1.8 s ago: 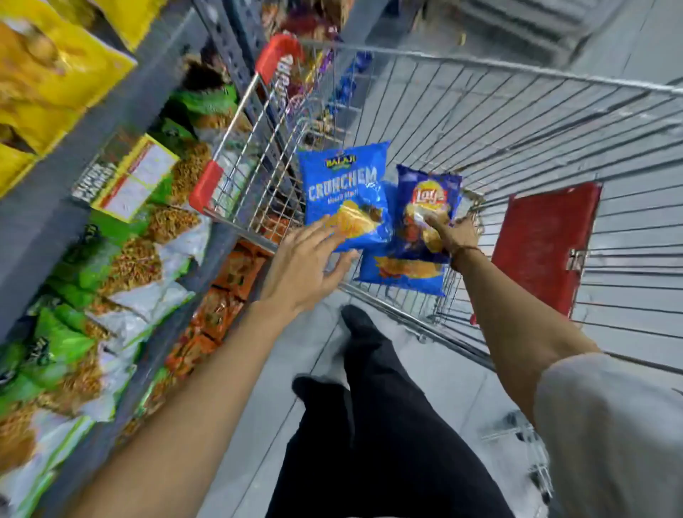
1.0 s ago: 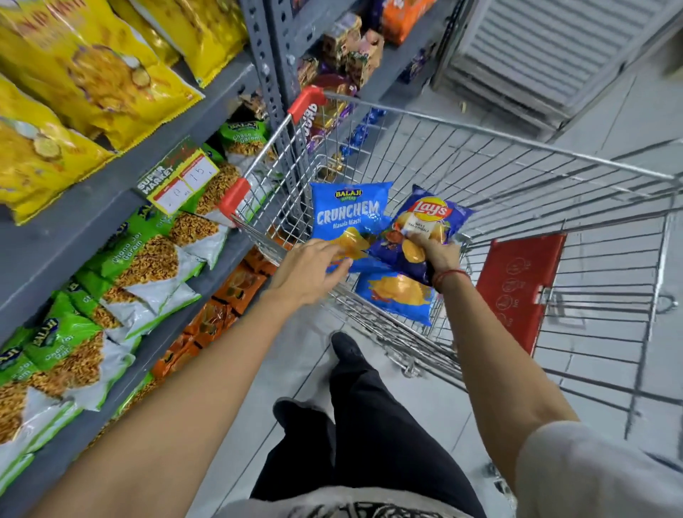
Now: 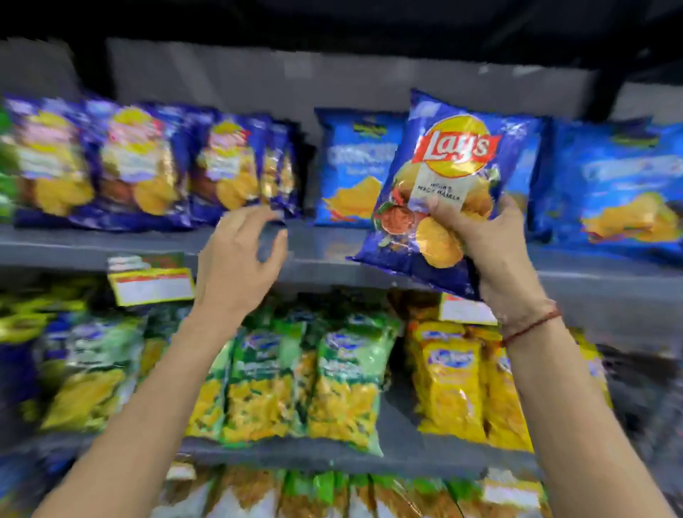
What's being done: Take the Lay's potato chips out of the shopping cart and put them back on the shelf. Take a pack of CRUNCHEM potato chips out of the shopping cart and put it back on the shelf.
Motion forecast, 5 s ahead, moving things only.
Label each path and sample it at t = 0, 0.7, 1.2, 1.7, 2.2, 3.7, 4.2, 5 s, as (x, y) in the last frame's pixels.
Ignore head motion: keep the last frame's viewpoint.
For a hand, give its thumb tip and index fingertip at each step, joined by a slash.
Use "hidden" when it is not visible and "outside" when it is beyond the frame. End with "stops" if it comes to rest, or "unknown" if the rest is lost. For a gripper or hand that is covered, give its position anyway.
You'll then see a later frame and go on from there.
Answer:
dark blue Lay's chips bag: (446, 192) (240, 178) (240, 182) stops
blue Crunchem chips bag: outside outside outside outside outside outside outside (509, 177)
left hand: (281, 232)/(274, 219) (196, 245)/(189, 247) (196, 243)/(190, 242) (389, 325)/(385, 314) outside outside outside (506, 198)/(478, 181)
right hand: (423, 206)/(453, 186) (213, 180)/(262, 164) (243, 187)/(293, 164) (457, 299)/(477, 287) outside outside outside (561, 168)/(584, 155)

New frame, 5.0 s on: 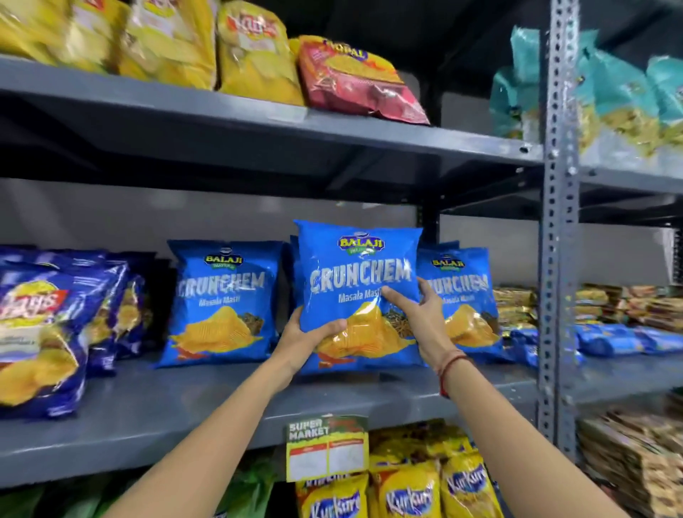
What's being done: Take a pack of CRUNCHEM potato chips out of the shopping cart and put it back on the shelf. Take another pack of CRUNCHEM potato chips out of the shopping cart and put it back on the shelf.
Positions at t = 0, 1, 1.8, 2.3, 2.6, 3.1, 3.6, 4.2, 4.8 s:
blue Crunchem chips bag: (359, 297) (137, 347) stops
blue Crunchem chips bag: hidden hidden outside outside outside outside (385, 320) (204, 312) (203, 320)
left hand: (344, 327)/(324, 307) (506, 481)/(499, 459) outside outside outside outside (356, 379)/(335, 323) (180, 349)/(165, 323) (129, 365)/(116, 325)
right hand: (384, 296)/(400, 283) (547, 475)/(556, 469) unknown

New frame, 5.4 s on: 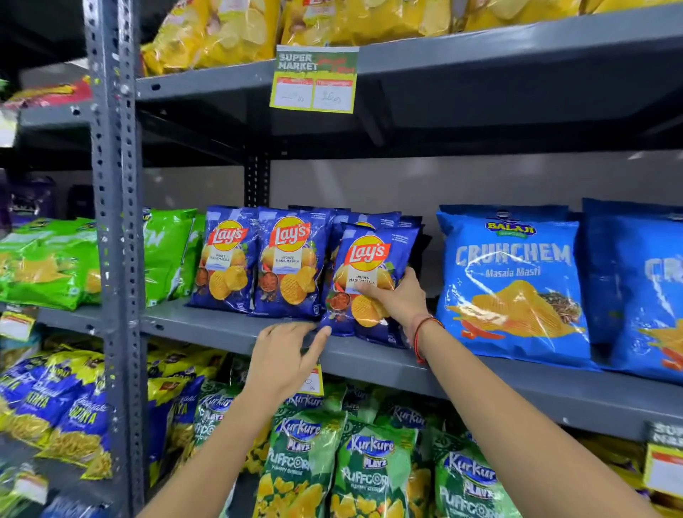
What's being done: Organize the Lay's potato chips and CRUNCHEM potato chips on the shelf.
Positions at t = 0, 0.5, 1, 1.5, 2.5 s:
blue Crunchem chips bag: (513, 286) (513, 286) (513, 286) (506, 286) (537, 274)
left hand: (330, 326)/(319, 329) (323, 324)/(318, 338) (322, 319)/(316, 339) (498, 313)/(439, 259) (625, 268)/(600, 231)
right hand: (352, 284)/(387, 268) (346, 281)/(389, 259) (378, 272)/(420, 240) (518, 263)/(568, 269) outside

